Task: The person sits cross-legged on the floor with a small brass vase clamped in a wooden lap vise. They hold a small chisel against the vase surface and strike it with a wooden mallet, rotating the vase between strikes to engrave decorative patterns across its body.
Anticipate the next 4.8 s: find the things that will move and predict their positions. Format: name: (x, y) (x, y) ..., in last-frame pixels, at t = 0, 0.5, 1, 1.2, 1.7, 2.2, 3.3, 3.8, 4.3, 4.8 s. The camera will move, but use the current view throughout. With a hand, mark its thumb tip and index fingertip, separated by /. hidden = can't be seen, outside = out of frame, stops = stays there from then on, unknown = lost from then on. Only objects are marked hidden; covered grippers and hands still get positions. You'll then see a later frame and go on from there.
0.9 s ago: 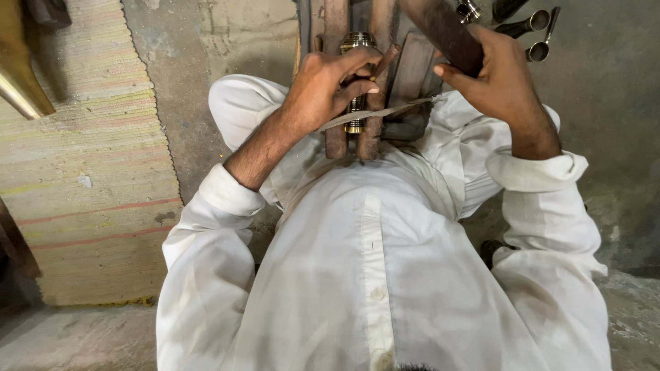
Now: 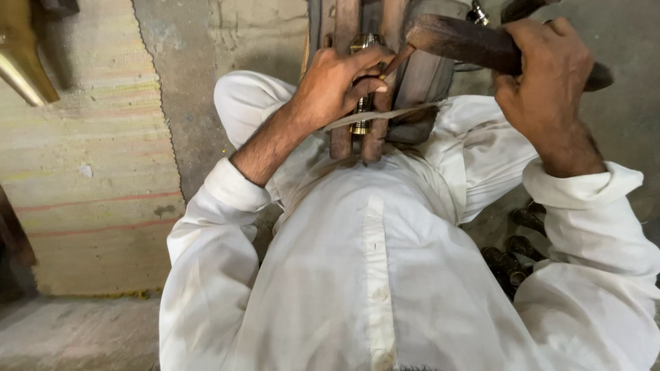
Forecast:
dark wooden mallet stick: (500, 52) (520, 35) (513, 21) (510, 4) (521, 23) (516, 11) outside (516, 12) (521, 4) (526, 19)
small engraving chisel: (393, 65) (396, 64) (385, 57) (385, 57) (386, 60) (386, 60) (376, 60) (376, 59) (378, 61) (375, 66)
left hand: (387, 86)/(390, 55) (383, 85)/(391, 53) (380, 83)/(380, 51) (380, 83)/(379, 49) (380, 85)/(384, 48) (378, 84)/(381, 52) (370, 83)/(369, 51) (373, 79)/(373, 46) (370, 77)/(373, 44) (366, 73)/(372, 45)
right hand: (500, 59)/(511, 38) (517, 63)/(524, 47) (524, 45)/(520, 22) (517, 39)/(512, 16) (527, 33)/(522, 13) (524, 40)/(519, 13) (525, 27)/outside (531, 22)/outside (527, 24)/(523, 2) (538, 23)/(525, 2)

